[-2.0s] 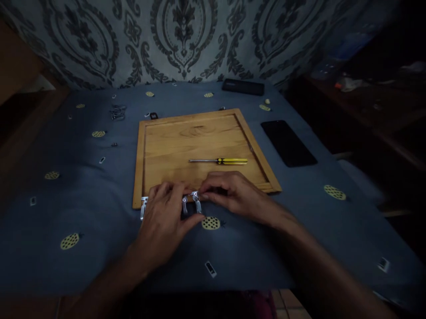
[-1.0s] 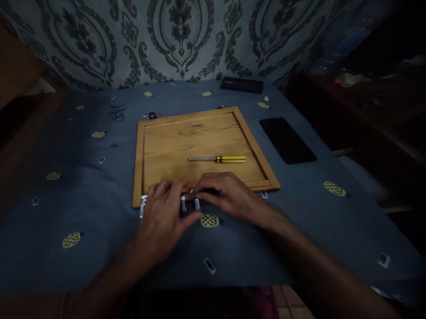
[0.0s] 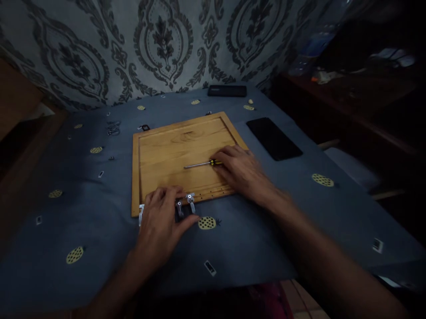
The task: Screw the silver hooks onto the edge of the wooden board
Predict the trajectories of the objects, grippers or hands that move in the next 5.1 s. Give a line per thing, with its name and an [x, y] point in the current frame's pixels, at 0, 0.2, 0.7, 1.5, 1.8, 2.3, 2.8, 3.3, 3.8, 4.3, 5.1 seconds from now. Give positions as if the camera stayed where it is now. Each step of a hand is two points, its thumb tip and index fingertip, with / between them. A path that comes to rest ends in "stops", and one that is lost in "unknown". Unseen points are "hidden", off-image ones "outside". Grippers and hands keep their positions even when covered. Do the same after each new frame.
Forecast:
yellow and black screwdriver: [212, 162] [216, 164] [227, 147] [226, 182] [222, 183] [220, 184] [218, 184] [219, 183] [220, 184] [218, 184] [183, 185]
right hand: [215, 165]/[211, 164] [220, 165]/[215, 165] [226, 155]/[227, 149] [213, 178]/[225, 182] [214, 180]/[218, 183] [210, 182]/[217, 184] [208, 182]/[215, 185] [210, 181]/[216, 185] [211, 179]/[220, 184] [210, 183]/[216, 186] [165, 192]/[182, 190]

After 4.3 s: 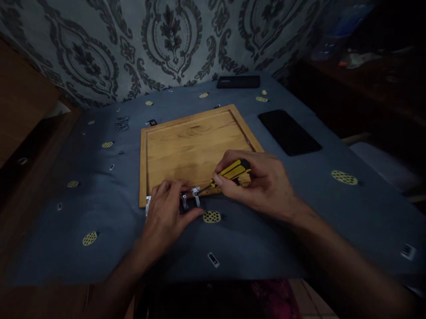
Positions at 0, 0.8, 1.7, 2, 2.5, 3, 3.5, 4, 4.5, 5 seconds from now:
yellow and black screwdriver: [222, 177] [187, 177] [180, 181] [184, 180] [182, 185] [196, 174] [193, 176] [183, 184] [181, 186] [191, 177]
right hand: [214, 175]/[220, 179] [168, 182]/[186, 182] [168, 190]/[175, 173] [171, 188]/[182, 177] [168, 196]/[182, 185] [177, 173]/[203, 168] [176, 177]/[201, 174] [171, 194]/[186, 191] [171, 195]/[176, 177] [176, 177]/[194, 173]

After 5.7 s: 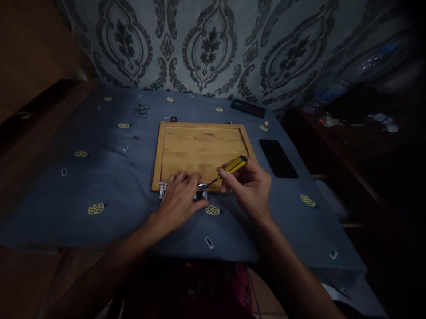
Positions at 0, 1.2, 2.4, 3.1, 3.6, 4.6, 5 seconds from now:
yellow and black screwdriver: [224, 172] [216, 177] [218, 183] [217, 180] [215, 178] [223, 177] [218, 181]
right hand: [214, 170]/[224, 172] [204, 180]/[211, 178] [213, 185]/[214, 179] [208, 183]/[212, 177] [206, 182]/[213, 178] [217, 174]/[225, 175] [208, 182]/[216, 182]

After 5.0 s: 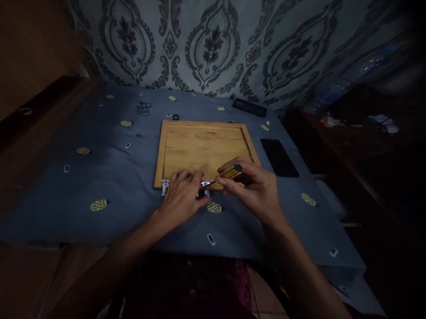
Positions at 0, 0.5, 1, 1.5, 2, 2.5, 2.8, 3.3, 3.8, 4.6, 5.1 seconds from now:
yellow and black screwdriver: [222, 178] [220, 177] [228, 174] [225, 177] [224, 177] [233, 178] [227, 179] [223, 178] [235, 173] [227, 177] [223, 177]
right hand: [212, 179]/[220, 179] [210, 179]/[217, 179] [222, 169]/[228, 171] [217, 177]/[220, 166] [213, 173]/[225, 181] [224, 173]/[231, 179] [220, 174]/[226, 181] [216, 181]/[219, 175] [227, 168]/[234, 171] [219, 173]/[227, 176] [215, 176]/[218, 172]

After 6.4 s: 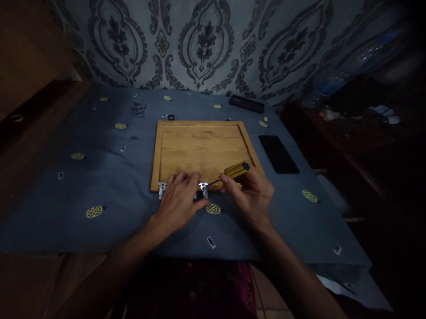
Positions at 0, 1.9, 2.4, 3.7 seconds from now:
yellow and black screwdriver: [226, 176] [229, 179] [230, 176] [235, 178]
right hand: [220, 173]/[228, 183] [224, 177]/[236, 190] [226, 174]/[236, 187] [228, 176]/[232, 184]

